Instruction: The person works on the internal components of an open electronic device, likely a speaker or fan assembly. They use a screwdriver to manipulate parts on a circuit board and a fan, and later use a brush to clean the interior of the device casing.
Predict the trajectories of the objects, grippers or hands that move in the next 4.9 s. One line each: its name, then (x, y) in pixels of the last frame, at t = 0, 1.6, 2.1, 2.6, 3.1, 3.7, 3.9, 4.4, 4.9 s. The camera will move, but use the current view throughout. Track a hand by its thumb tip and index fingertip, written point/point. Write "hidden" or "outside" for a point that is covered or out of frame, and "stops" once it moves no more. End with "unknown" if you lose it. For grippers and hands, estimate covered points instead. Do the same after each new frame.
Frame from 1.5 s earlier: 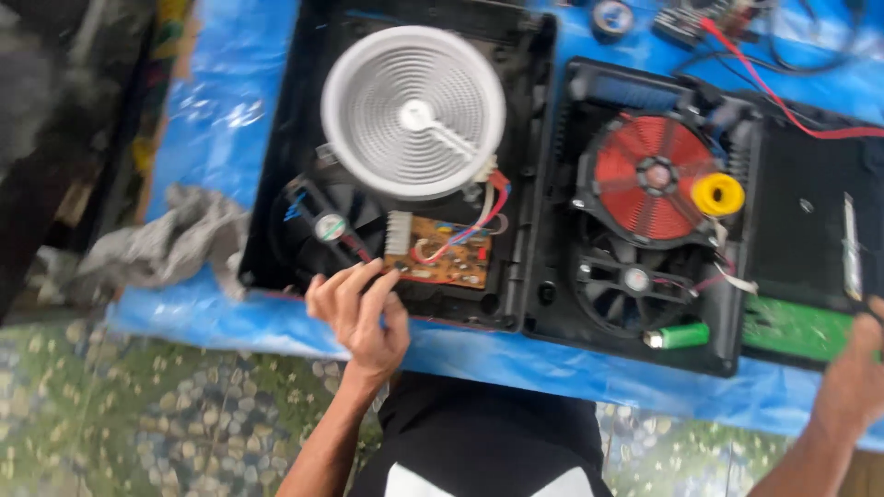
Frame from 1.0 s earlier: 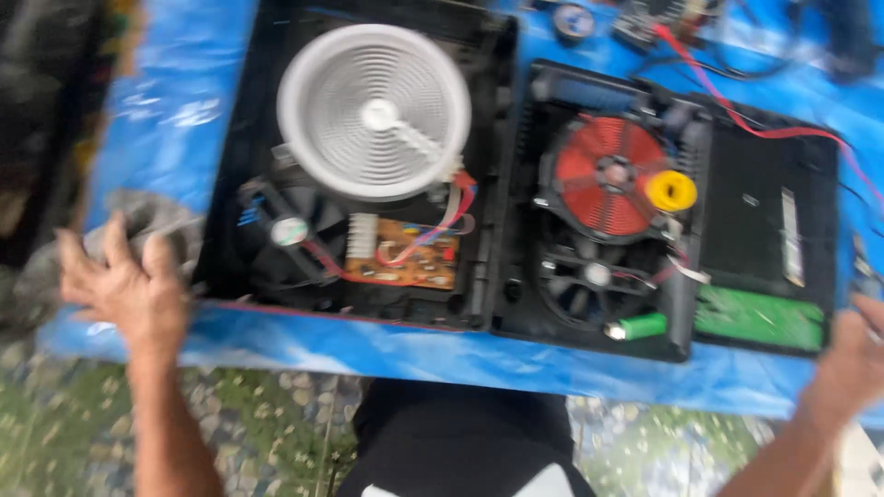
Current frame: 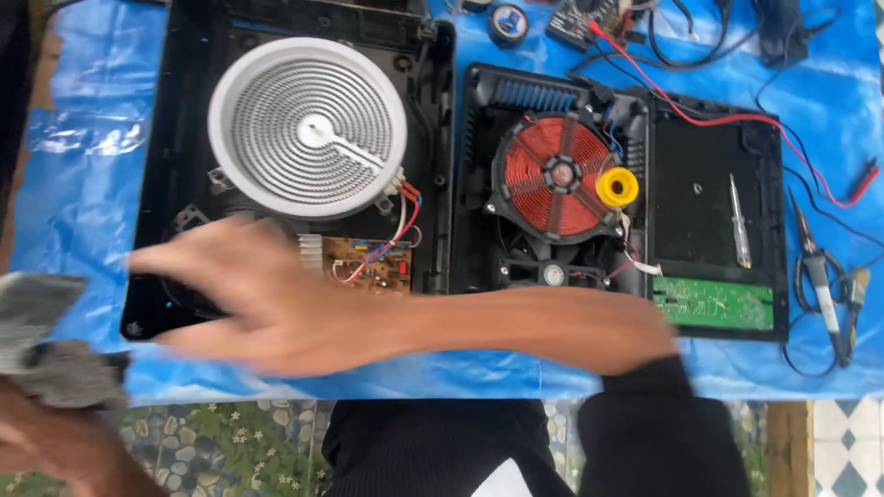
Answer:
grey cloth rag: (58, 345) hidden hidden hidden hidden (93, 231) stops
clear-handled tester screwdriver: (739, 224) (739, 224) (739, 224) (739, 224) (772, 237) (777, 228) (775, 231) (774, 236) (779, 256)
right hand: (234, 321)/(206, 247) (199, 274)/(175, 263) (823, 164)/(809, 145) (757, 267)/(763, 262) (803, 257)/(807, 250) (807, 220)/(805, 210) (807, 221)/(801, 215) (810, 228)/(812, 224) (827, 264)/(818, 253)

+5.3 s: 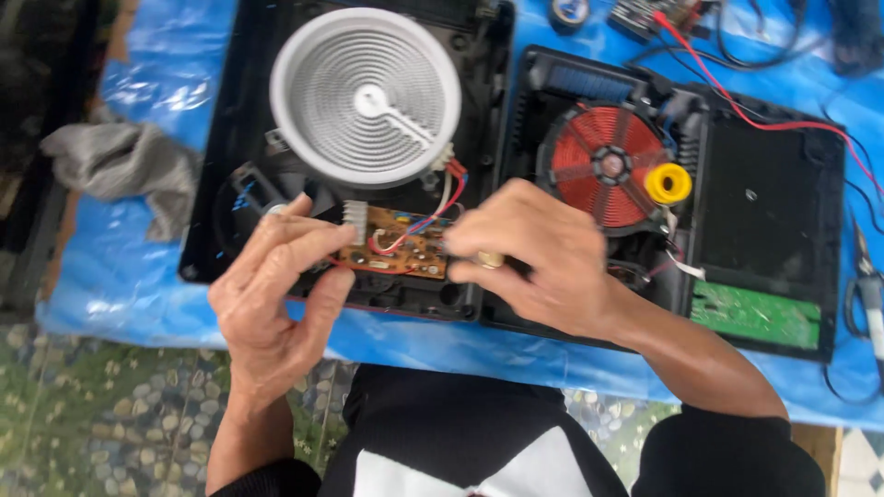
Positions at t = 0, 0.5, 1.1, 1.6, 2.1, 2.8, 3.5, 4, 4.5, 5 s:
clear-handled tester screwdriver: (463, 253) (301, 249) (531, 236) (644, 283) (614, 248) (598, 261) (581, 273) (700, 164) (647, 194) (666, 207)
left hand: (343, 260)/(346, 232) (246, 250)/(251, 232) (290, 278)/(330, 260) (324, 286)/(360, 289) (345, 294)/(377, 299) (412, 322)/(422, 298) (399, 309)/(391, 288) (345, 301)/(347, 289) (348, 292)/(359, 288) (353, 282)/(366, 277)
right hand: (448, 270)/(459, 247) (293, 256)/(276, 238) (522, 255)/(529, 231) (618, 296)/(628, 279) (594, 255)/(598, 243) (415, 348)/(410, 351) (560, 272)/(556, 275) (712, 179)/(707, 165) (659, 213)/(654, 198) (692, 224)/(683, 209)

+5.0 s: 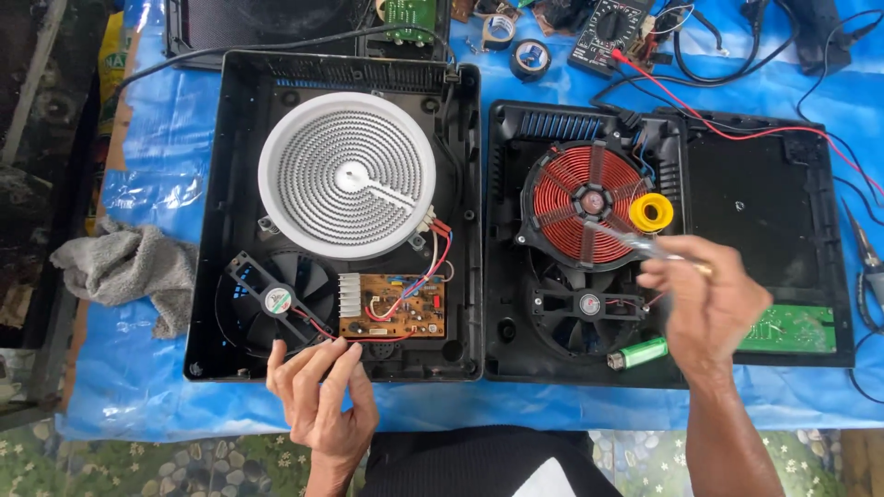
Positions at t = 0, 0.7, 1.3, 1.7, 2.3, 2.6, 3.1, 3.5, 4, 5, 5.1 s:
clear-handled tester screwdriver: (644, 246) (628, 243) (451, 228) (418, 212) (407, 232) (411, 242) (412, 238) (434, 192) (459, 186) (474, 193) (482, 203)
left hand: (350, 358)/(362, 350) (352, 343)/(363, 341) (368, 340)/(381, 330) (363, 336)/(377, 325) (367, 331)/(374, 323) (365, 330)/(376, 323) (364, 329)/(376, 322) (364, 328)/(372, 321) (361, 330)/(372, 322) (355, 345)/(367, 338) (357, 346)/(369, 340)
right hand: (675, 255)/(664, 240) (650, 251)/(640, 238) (478, 246)/(472, 227) (428, 216)/(426, 204) (427, 239)/(424, 237) (437, 242)/(427, 244) (446, 241)/(431, 245) (458, 207)/(455, 196) (472, 197)/(475, 187) (493, 208)/(487, 197) (508, 207)/(503, 196)

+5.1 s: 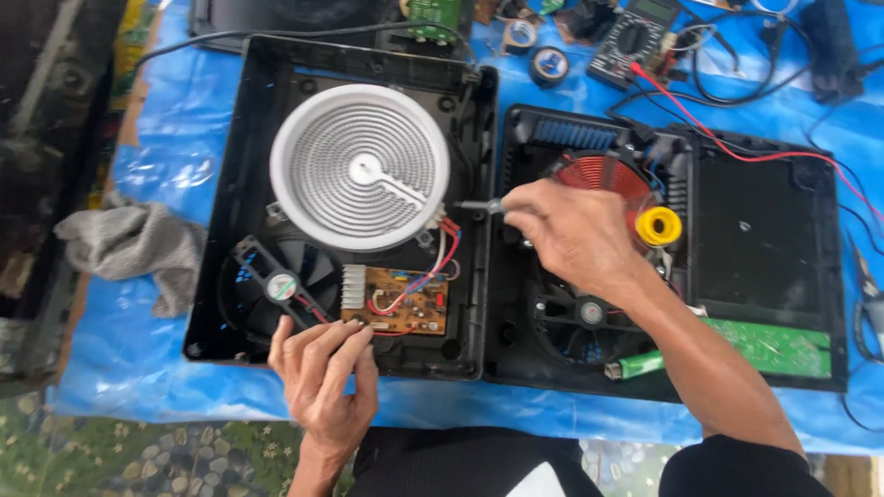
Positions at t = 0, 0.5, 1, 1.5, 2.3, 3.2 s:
clear-handled tester screwdriver: (493, 206) (606, 221) (622, 225) (596, 223) (613, 213) (674, 260)
left hand: (360, 339)/(372, 334) (364, 341)/(375, 339) (363, 352)/(373, 346) (334, 376)/(345, 369) (317, 369)/(327, 363) (313, 368)/(324, 366)
right hand: (519, 211)/(514, 200) (624, 223)/(628, 214) (649, 230)/(647, 224) (625, 215)/(633, 225) (643, 204)/(645, 202) (713, 275)/(711, 265)

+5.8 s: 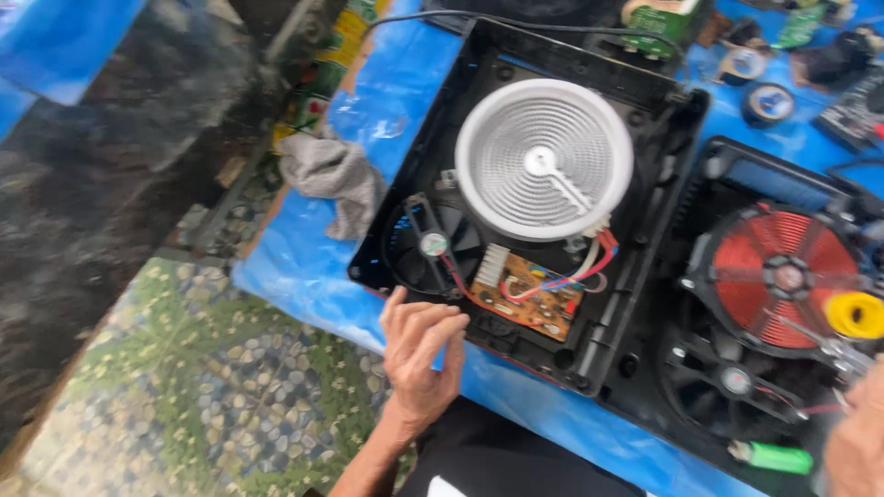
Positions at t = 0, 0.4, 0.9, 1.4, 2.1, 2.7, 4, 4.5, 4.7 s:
clear-handled tester screwdriver: (837, 351) (859, 354) (842, 355) (849, 396) (828, 380) (828, 379) (819, 372) (810, 381) (819, 383)
right hand: (877, 379)/(860, 382) outside outside outside (872, 394)/(862, 399) (870, 393)/(863, 399) (853, 378)/(853, 392) (863, 395)/(856, 404) (882, 400)/(868, 409)

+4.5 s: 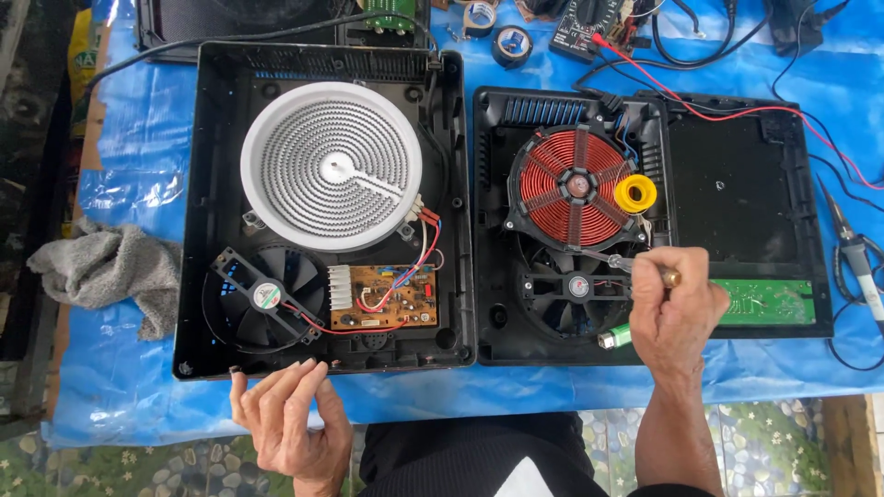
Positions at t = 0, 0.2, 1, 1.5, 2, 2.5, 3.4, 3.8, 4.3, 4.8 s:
clear-handled tester screwdriver: (620, 262) (625, 261) (635, 257) (628, 257) (453, 233) (440, 231) (448, 296) (444, 296) (458, 292) (457, 312)
left hand: (315, 372)/(325, 370) (313, 375)/(324, 372) (319, 373)/(332, 372) (328, 372)/(339, 366) (338, 373)/(350, 366) (326, 370)/(339, 364) (326, 383)/(338, 375) (330, 358)/(325, 342) (338, 321)/(332, 306) (370, 341)/(359, 328)
right hand: (653, 256)/(652, 265) (664, 255)/(660, 265) (663, 247)/(658, 255) (667, 249)/(663, 258) (472, 256)/(472, 239) (455, 249)/(458, 231) (460, 303)/(457, 289) (452, 305)/(451, 292) (467, 298)/(469, 287) (463, 312)/(462, 309)

